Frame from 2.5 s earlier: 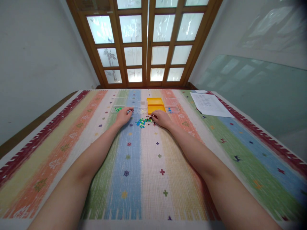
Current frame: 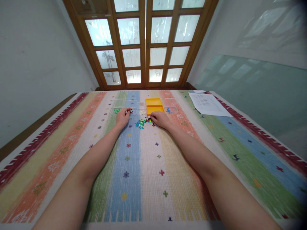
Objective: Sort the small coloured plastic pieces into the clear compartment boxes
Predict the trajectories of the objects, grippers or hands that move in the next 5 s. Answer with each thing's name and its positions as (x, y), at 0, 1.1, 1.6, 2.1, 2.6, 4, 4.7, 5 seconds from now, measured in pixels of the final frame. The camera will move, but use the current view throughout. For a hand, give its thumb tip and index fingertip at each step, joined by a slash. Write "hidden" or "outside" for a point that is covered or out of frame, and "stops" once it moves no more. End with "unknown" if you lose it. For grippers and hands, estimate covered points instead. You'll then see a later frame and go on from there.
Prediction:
small white plastic piece: hidden (149, 120) (145, 110) (146, 108) hidden hidden hidden hidden
left hand: (129, 112)/(131, 110) (131, 114)/(134, 113) (135, 117)/(138, 117) (136, 118)/(139, 118) (141, 120)/(143, 118) stops
right hand: (151, 117)/(151, 118) (153, 122)/(151, 122) (146, 111)/(145, 111) (147, 109)/(146, 109) (152, 118)/(149, 118) (152, 117)/(148, 118) (148, 123)/(142, 122) (151, 118)/(148, 119)

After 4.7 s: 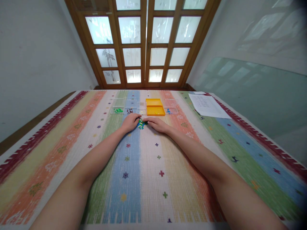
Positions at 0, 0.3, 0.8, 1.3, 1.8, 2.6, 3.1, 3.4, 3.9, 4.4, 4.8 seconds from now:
right hand: (148, 123)/(142, 122) (151, 119)/(148, 119) (154, 126)/(152, 126) (150, 122)/(149, 123) (149, 115)/(148, 115) (145, 116)/(143, 115) (142, 118)/(141, 118) (144, 116)/(144, 117) (147, 113)/(146, 113) (149, 112)/(145, 109) (149, 112)/(146, 112)

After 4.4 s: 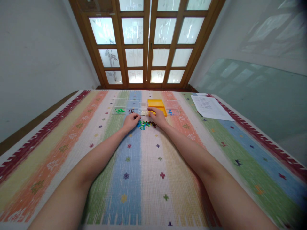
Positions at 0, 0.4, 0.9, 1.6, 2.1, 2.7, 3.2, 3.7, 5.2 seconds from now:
small white plastic piece: hidden hidden hidden hidden (148, 121) (147, 116) (146, 114) hidden hidden
right hand: (151, 113)/(147, 109) (151, 113)/(148, 113) (149, 120)/(147, 120) (150, 122)/(149, 122) (149, 124)/(149, 123) (148, 118)/(148, 118) (148, 116)/(147, 115) (148, 115)/(145, 111) (157, 122)/(156, 122)

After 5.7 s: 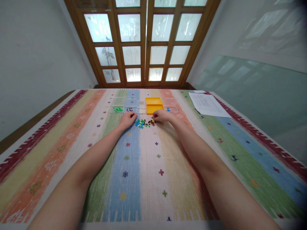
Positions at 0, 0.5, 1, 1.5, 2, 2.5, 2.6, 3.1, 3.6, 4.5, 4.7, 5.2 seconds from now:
small yellow plastic piece: (153, 118) (154, 115) (161, 104) hidden hidden hidden hidden hidden hidden hidden hidden hidden
left hand: (136, 115)/(137, 117) (137, 115)/(137, 117) (137, 116)/(137, 118) (145, 121)/(147, 121) (158, 130)/(160, 125) (157, 128)/(159, 124) (157, 129)/(159, 125) (157, 128)/(161, 126) (139, 112)/(142, 109) (145, 119)/(147, 119) (149, 121)/(150, 121) (144, 117)/(145, 117)
right hand: (156, 120)/(155, 120) (157, 117)/(155, 117) (161, 105)/(161, 103) (162, 106)/(160, 105) (162, 106)/(159, 105) (160, 108)/(157, 107) (160, 108)/(157, 107) (160, 109)/(157, 108) (160, 109)/(157, 108) stops

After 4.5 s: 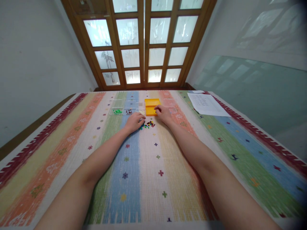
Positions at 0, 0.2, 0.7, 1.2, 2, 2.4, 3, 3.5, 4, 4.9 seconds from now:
small green plastic piece: hidden (147, 121) (143, 118) (128, 110) hidden hidden hidden hidden hidden hidden
small blue plastic piece: hidden hidden hidden hidden hidden hidden hidden (148, 122) (151, 117) (167, 106)
left hand: (144, 120)/(146, 120) (148, 123)/(149, 123) (143, 118)/(144, 118) (128, 111)/(129, 109) (130, 112)/(132, 112) (134, 125)/(134, 124) (136, 122)/(135, 122) stops
right hand: (157, 110)/(154, 110) (157, 110)/(154, 110) (157, 111)/(154, 110) (156, 111)/(153, 111) (156, 111)/(153, 111) (156, 111)/(153, 111) (152, 116)/(150, 117) (152, 125)/(149, 125) (152, 119)/(152, 118) (170, 107)/(167, 104)

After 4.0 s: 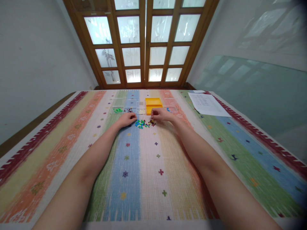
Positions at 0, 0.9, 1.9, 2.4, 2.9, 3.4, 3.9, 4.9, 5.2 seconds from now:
small blue plastic piece: (152, 116) (168, 106) hidden hidden hidden hidden hidden hidden hidden
small yellow plastic piece: hidden hidden (152, 119) (152, 119) (153, 113) (160, 106) hidden hidden hidden
left hand: (137, 119)/(135, 121) (137, 119)/(136, 120) (137, 119)/(136, 121) (137, 119)/(136, 120) (137, 119)/(136, 120) (137, 119)/(136, 120) (138, 117)/(137, 119) (145, 122)/(148, 122) (144, 121)/(147, 122)
right hand: (153, 118)/(153, 117) (170, 106)/(168, 104) (155, 123)/(153, 122) (154, 122)/(153, 122) (154, 113)/(153, 113) (160, 107)/(159, 106) (155, 111)/(153, 111) (150, 117)/(149, 118) (151, 116)/(149, 117)

